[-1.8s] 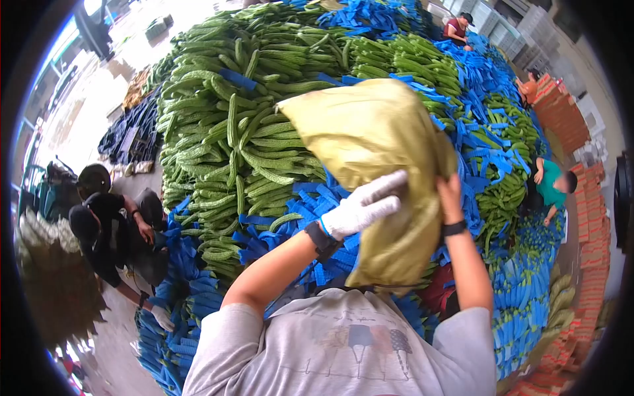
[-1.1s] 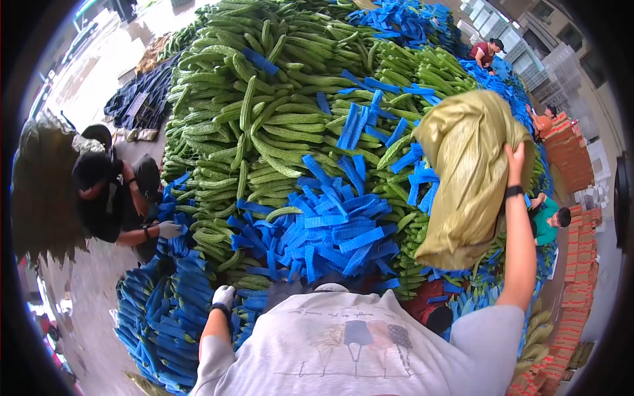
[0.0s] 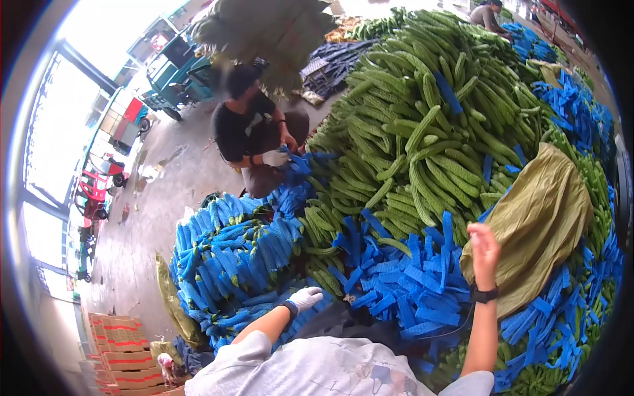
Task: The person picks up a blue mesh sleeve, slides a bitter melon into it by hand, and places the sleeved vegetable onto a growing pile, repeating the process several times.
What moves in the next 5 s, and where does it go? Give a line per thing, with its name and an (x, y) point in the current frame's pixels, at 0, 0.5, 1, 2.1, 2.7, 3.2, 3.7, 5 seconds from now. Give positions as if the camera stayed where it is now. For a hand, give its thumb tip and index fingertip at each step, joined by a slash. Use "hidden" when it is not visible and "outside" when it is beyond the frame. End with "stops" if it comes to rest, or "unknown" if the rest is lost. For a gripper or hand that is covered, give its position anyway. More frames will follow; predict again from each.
left hand: (322, 296)/(320, 292) (374, 282)/(374, 279) (374, 273)/(376, 270) (358, 271)/(360, 271) (359, 268)/(360, 269) (360, 269)/(362, 268) (361, 275)/(364, 271) (388, 269)/(385, 264)
right hand: (475, 236)/(472, 231) (432, 261)/(435, 264) (394, 270)/(393, 271) outside outside outside/(342, 391) (341, 321)/(339, 313) (420, 321)/(429, 318)

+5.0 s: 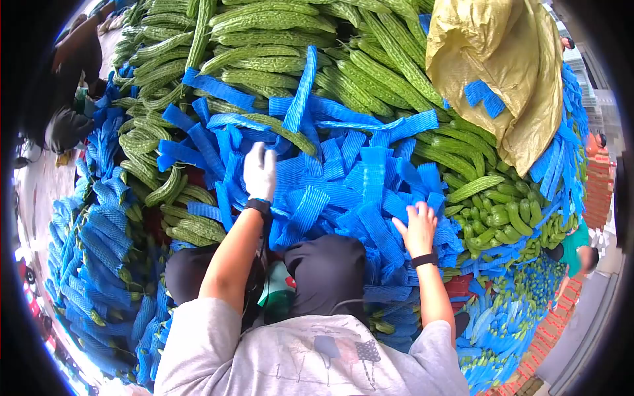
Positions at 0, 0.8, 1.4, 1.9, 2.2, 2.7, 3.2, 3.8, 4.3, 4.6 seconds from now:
blue foam mesh sleeve: hidden hidden hidden (574, 180) (420, 254) (235, 321) (232, 294) (242, 263) (270, 209) (214, 210)
left hand: (272, 153)/(262, 145) (307, 183)/(305, 181) (268, 206)/(274, 158) (182, 278)/(177, 252) (230, 287)/(223, 252) (200, 316)/(181, 272) (216, 276)/(204, 241) (245, 315)/(255, 317) (247, 220)/(249, 223) (250, 220)/(253, 214)
right hand: (394, 223)/(409, 209) (392, 208)/(396, 197) (386, 209)/(374, 195) (575, 180)/(575, 177) (456, 236)/(443, 229) (213, 302)/(213, 273) (224, 259)/(221, 240) (231, 222)/(237, 223) (211, 285)/(204, 272) (239, 282)/(225, 265)

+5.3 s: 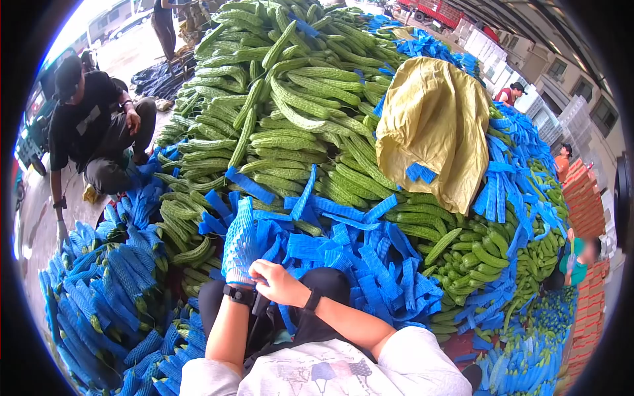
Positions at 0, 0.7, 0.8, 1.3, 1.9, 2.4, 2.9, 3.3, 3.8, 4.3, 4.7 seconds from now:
blue foam mesh sleeve: (240, 246) (249, 245) (249, 243) (247, 253) (240, 283) (251, 306) (232, 301) (261, 310) (247, 311) (271, 245) (274, 244)
green bitter melon: (297, 117) (297, 117) (297, 117) (292, 114) (254, 218) (273, 265) (280, 260) (298, 264) (277, 223) (274, 241) (275, 242)
left hand: (263, 248)/(261, 239) (257, 228)/(257, 218) (255, 226)/(255, 216) (260, 226)/(255, 217) (256, 256)/(260, 229) (281, 286)/(278, 269) (247, 289)/(248, 272) (287, 295)/(289, 286) (266, 272)/(262, 256) (268, 284)/(257, 262) (250, 280)/(252, 260)
right hand: (258, 283)/(256, 277) (291, 249)/(286, 236) (315, 210)/(316, 202) (309, 120)/(313, 122) (280, 213)/(279, 211) (263, 270)/(264, 256) (316, 256)/(314, 237) (313, 260)/(316, 236) (251, 286)/(253, 279) (306, 190)/(315, 193) (311, 203)/(318, 207)

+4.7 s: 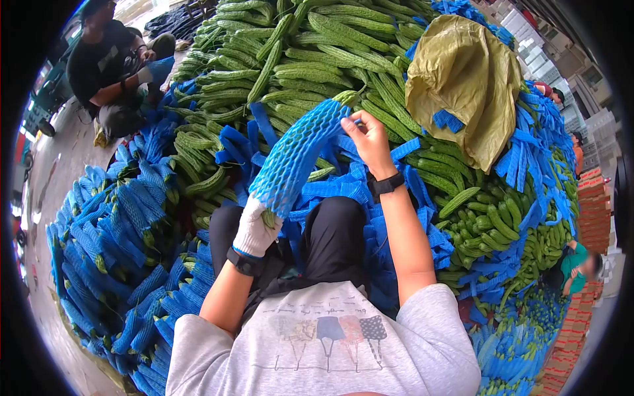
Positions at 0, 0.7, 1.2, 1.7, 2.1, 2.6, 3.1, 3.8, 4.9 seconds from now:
blue foam mesh sleeve: (297, 158) (317, 173) (403, 140) (466, 315) outside (433, 389) hidden hidden hidden
green bitter melon: (299, 154) (322, 172) (405, 141) (467, 317) outside (433, 389) hidden hidden hidden
blue foam mesh sleeve: hidden hidden hidden hidden hidden hidden (433, 239) (298, 187) (323, 178)
left hand: (267, 198)/(271, 177) (272, 191)/(289, 179) (262, 173)/(276, 171) (284, 179)/(290, 180) (299, 184)/(305, 184) (296, 183)/(299, 183) (290, 193)/(290, 186) (299, 194)/(301, 172) (292, 217)/(298, 207)
right hand: (341, 122)/(347, 128) (365, 168)/(364, 142) (398, 186)/(406, 173) (444, 321)/(448, 324) outside (419, 387)/(429, 388) (439, 237)/(444, 236) (306, 207)/(312, 191) (288, 194)/(292, 191)

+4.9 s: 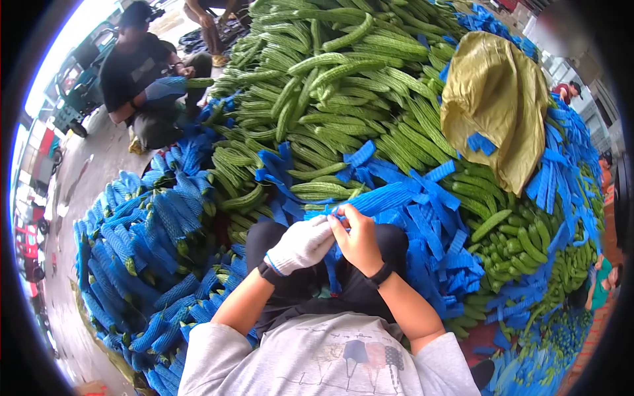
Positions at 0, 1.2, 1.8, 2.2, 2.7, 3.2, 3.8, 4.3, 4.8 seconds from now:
blue foam mesh sleeve: (365, 204) (279, 207) (282, 215) (303, 232) (284, 243) (285, 243) (299, 198) (206, 242) (165, 345)
green bitter melon: hidden (347, 206) (366, 172) (368, 173) (314, 154) (320, 154) (299, 198) (204, 243) (164, 345)
left hand: (333, 240)/(340, 230) (306, 196)/(304, 171) (300, 190)/(290, 173) (307, 205)/(311, 188) (294, 224)/(297, 205) (291, 237)/(291, 224) (278, 253)/(276, 236) (195, 253)/(196, 234) (180, 354)/(160, 351)
right hand: (331, 218)/(335, 215) (355, 192)/(358, 197) (394, 154)/(391, 156) (412, 132)/(402, 136) (295, 225)/(307, 197) (296, 187)/(299, 187) (314, 198)/(316, 139) (239, 245)/(218, 227) (280, 221)/(275, 215)

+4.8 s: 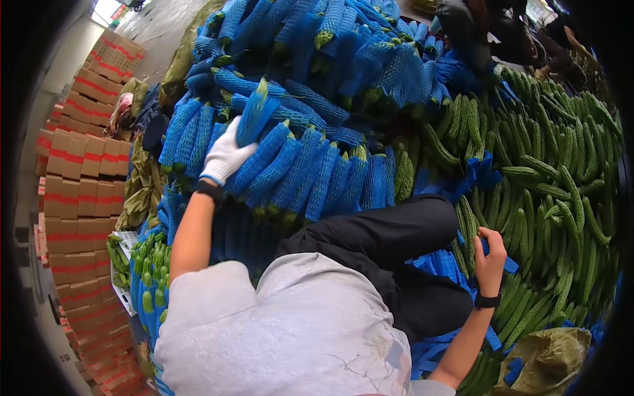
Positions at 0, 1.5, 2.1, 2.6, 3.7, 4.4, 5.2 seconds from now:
blue foam mesh sleeve: (255, 119) (220, 163) stops
green bitter melon: (255, 117) (220, 163) stops
blue foam mesh sleeve: hidden hidden (435, 264) (485, 287) (470, 212) (474, 200) (491, 219)
left hand: (257, 145)/(243, 115) (218, 229)/(212, 223) (288, 236)/(275, 245) (313, 236)/(309, 238) (456, 211)/(455, 190) (491, 219)/(500, 200) (490, 261)/(499, 259)
right hand: (478, 239)/(483, 232) (475, 297)/(476, 295) (432, 275)/(436, 265) (489, 287)/(491, 287) (467, 222)/(477, 203) (486, 221)/(481, 207) (487, 213)/(485, 217)

